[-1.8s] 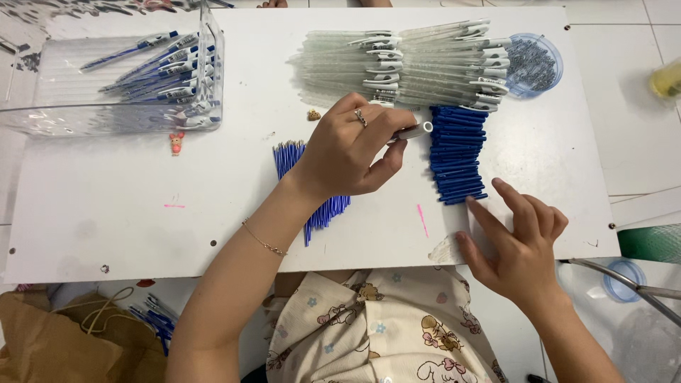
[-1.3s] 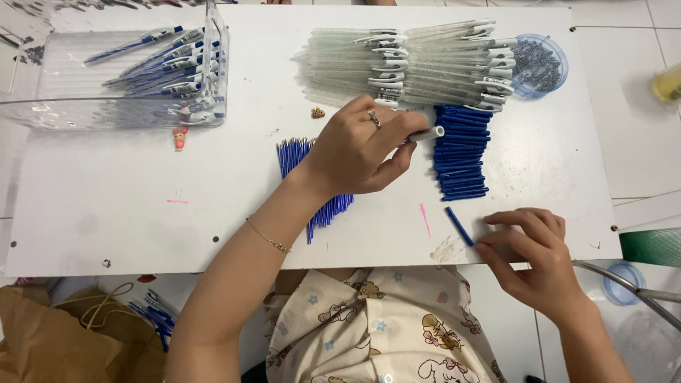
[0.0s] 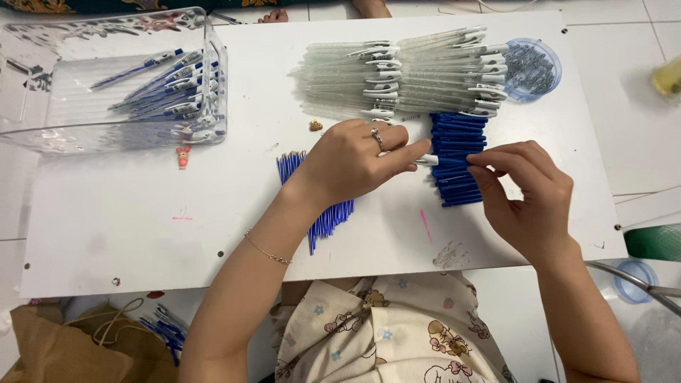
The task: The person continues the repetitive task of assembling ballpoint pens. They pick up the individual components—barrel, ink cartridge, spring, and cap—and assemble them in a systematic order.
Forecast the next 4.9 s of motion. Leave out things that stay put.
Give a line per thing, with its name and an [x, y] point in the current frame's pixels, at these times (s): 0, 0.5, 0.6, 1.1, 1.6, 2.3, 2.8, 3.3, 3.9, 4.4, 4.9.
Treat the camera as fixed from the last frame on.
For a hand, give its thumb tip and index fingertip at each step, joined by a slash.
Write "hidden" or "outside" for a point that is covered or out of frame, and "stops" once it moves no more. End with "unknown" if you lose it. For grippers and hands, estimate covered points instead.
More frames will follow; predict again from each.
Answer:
clear pen barrel with white clip: [410, 161] [405, 149] [397, 145] [179, 35] hidden hidden hidden hidden hidden hidden hidden
dark blue pen cap: [455, 162] [438, 150] [426, 146] [206, 21] hidden hidden hidden hidden hidden hidden hidden
clear pen barrel with white clip: hidden hidden hidden [359, 118] [359, 118] [359, 118] [359, 118] [359, 118] [359, 118] [366, 119] [376, 124]
blue ink cartridge: hidden hidden hidden hidden hidden [362, 191] [372, 212] [371, 221] [375, 222] [369, 206] [453, 137]
small metal spring: hidden hidden hidden hidden [407, 119] [408, 163] [424, 247] [402, 188] hidden hidden [412, 141]
left hand: [419, 155]/[418, 145] [412, 144]/[425, 129] [406, 139]/[417, 123] [165, 64]/[186, 19] [233, 62]/[229, 49] [370, 188]/[360, 133] [384, 212]/[377, 155] [379, 227]/[382, 159] [363, 183]/[369, 131] [369, 136]/[373, 118] [381, 130]/[377, 118]
right hand: [479, 162]/[474, 164] [432, 153]/[436, 135] [434, 139]/[425, 137] [438, 118]/[438, 114] [422, 126]/[416, 122] [421, 143]/[412, 133] [428, 257]/[429, 237] [409, 178]/[410, 185] [385, 213]/[389, 208] [391, 188]/[384, 193] [418, 146]/[420, 138]

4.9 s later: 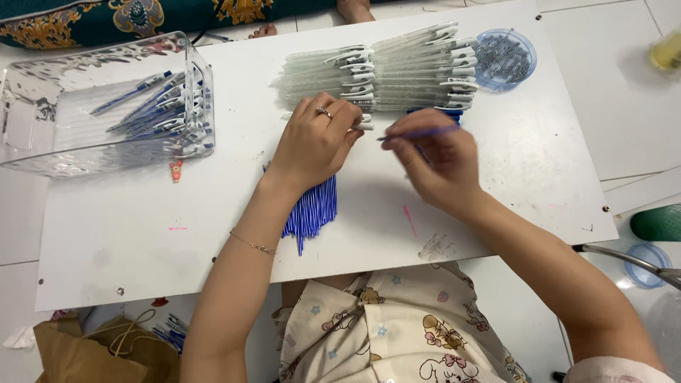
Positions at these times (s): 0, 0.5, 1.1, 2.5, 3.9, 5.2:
clear pen barrel with white clip: [349, 126] [364, 135] [355, 123] [332, 124] [344, 138] [162, 83]
dark blue pen cap: hidden hidden hidden [405, 107] [395, 137] hidden
left hand: [361, 130]/[355, 120] [378, 133]/[370, 131] [368, 125]/[354, 127] [365, 120]/[354, 119] [382, 140]/[377, 135] [170, 91]/[166, 88]
right hand: [391, 143]/[392, 135] [394, 130]/[394, 123] [445, 171]/[441, 165] [404, 107]/[399, 105] [391, 135]/[395, 132] [494, 60]/[510, 39]

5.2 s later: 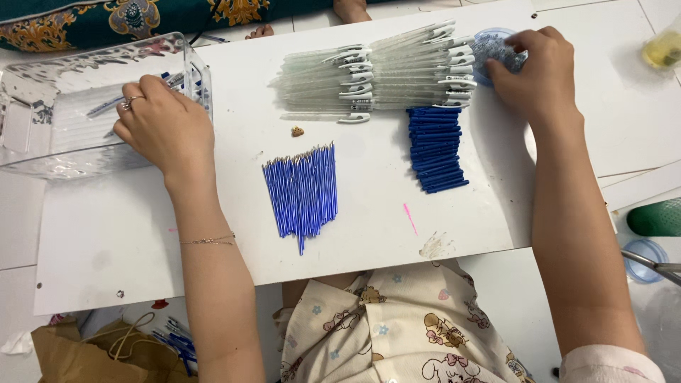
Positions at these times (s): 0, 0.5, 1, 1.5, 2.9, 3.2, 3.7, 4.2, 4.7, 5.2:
clear pen barrel with white clip: [326, 117] [326, 117] [326, 117] [326, 117] [326, 117] [326, 117] [326, 117] [326, 121] [325, 130] [350, 122]
blue ink cartridge: hidden hidden hidden hidden [339, 194] [345, 209] [346, 209] [344, 218] [375, 184] [445, 84]
pinch of small metal springs: hidden [501, 55] [509, 39] [373, 150] stops
left hand: [166, 96]/[162, 92] [165, 96]/[163, 93] [164, 96]/[164, 96] [164, 92]/[161, 95] [348, 187]/[326, 169] [354, 212]/[332, 182] [353, 211]/[336, 183] [326, 127]/[323, 125] [334, 134]/[328, 124] [354, 121]/[346, 122]
right hand: [490, 61]/[505, 41] [501, 57]/[500, 55] [507, 39]/[511, 37] [375, 150]/[382, 141] [373, 167]/[379, 165] [372, 160]/[377, 161] [370, 166]/[367, 169] [355, 205]/[353, 205] [352, 190]/[350, 192] [418, 97]/[413, 97]

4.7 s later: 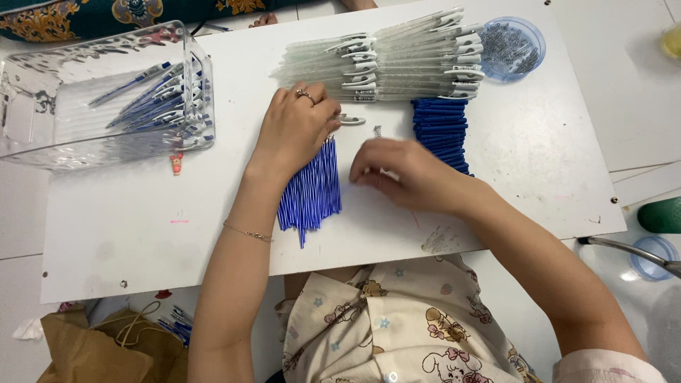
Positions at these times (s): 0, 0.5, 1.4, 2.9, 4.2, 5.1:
clear pen barrel with white clip: [328, 119] [352, 110] [339, 101] [371, 125] [385, 153] [399, 170]
blue ink cartridge: [378, 173] [451, 70] [345, 61] [368, 125] [382, 152] [396, 169]
dark blue pen cap: hidden hidden [444, 182] [451, 188] [444, 161] [439, 180]
left hand: [337, 123]/[331, 112] [357, 109]/[348, 110] [345, 105]/[343, 100] [374, 127]/[374, 118] [396, 155]/[389, 147] [412, 173]/[407, 164]
right hand: [354, 179]/[352, 181] [423, 84]/[417, 84] [449, 186]/[451, 172] [461, 190]/[461, 184] [464, 156]/[458, 159] [440, 173]/[442, 174]

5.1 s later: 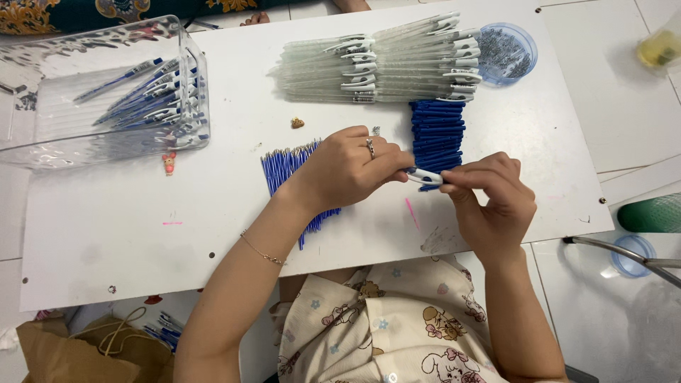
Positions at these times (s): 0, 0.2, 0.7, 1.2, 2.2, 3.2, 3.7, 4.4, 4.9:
clear pen barrel with white clip: [402, 171] [402, 161] [143, 67] hidden hidden hidden hidden hidden hidden
clear pen barrel with white clip: hidden hidden hidden hidden hidden hidden hidden [346, 72] [397, 113]
blue ink cartridge: hidden hidden hidden hidden [355, 197] [356, 200] [361, 206] [395, 146] [520, 60]
left hand: [415, 174]/[409, 164] [409, 165]/[403, 154] [148, 79]/[155, 69] [246, 67]/[250, 63] [361, 201]/[343, 151] [361, 205]/[349, 151] [328, 105]/[341, 72] [333, 76]/[335, 73] [383, 123]/[383, 119]
right hand: [443, 174]/[444, 175] [438, 179]/[444, 165] [449, 189]/[439, 188] [383, 150]/[375, 141] [377, 139]/[382, 143] [369, 160]/[365, 169] [368, 190]/[368, 194] [386, 140]/[385, 143] [482, 77]/[481, 78]

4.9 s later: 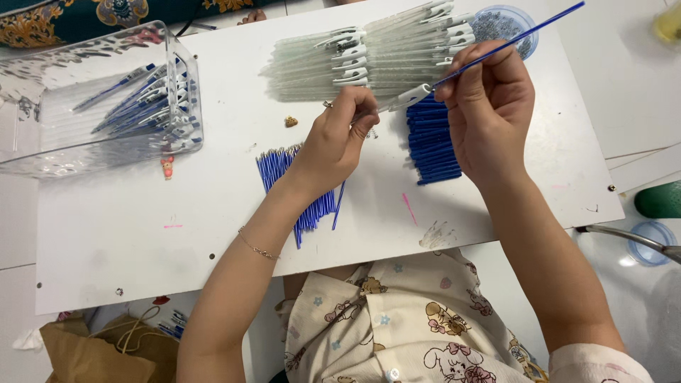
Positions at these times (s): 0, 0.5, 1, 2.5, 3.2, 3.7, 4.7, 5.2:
clear pen barrel with white clip: [385, 105] [378, 92] [383, 114] [400, 163] [409, 164] [410, 172] stops
blue ink cartridge: [508, 44] [406, 61] [380, 116] [397, 162] [407, 163] [408, 171] stops
dark blue pen cap: [438, 180] [436, 181] [437, 202] [446, 176] [457, 172] [459, 181] [470, 179] [465, 177]
left hand: [371, 117]/[371, 113] [361, 111]/[377, 96] [383, 123]/[393, 109] [397, 144]/[396, 152] [415, 155]/[413, 151] [417, 167]/[415, 159] [413, 149]/[423, 153] [408, 143]/[422, 148]
right hand: [468, 64]/[468, 65] [433, 170]/[433, 166] [437, 200]/[440, 196] [446, 172]/[448, 167] [454, 170]/[456, 167] [457, 178]/[457, 178] [469, 176]/[474, 177] [464, 176]/[468, 175]

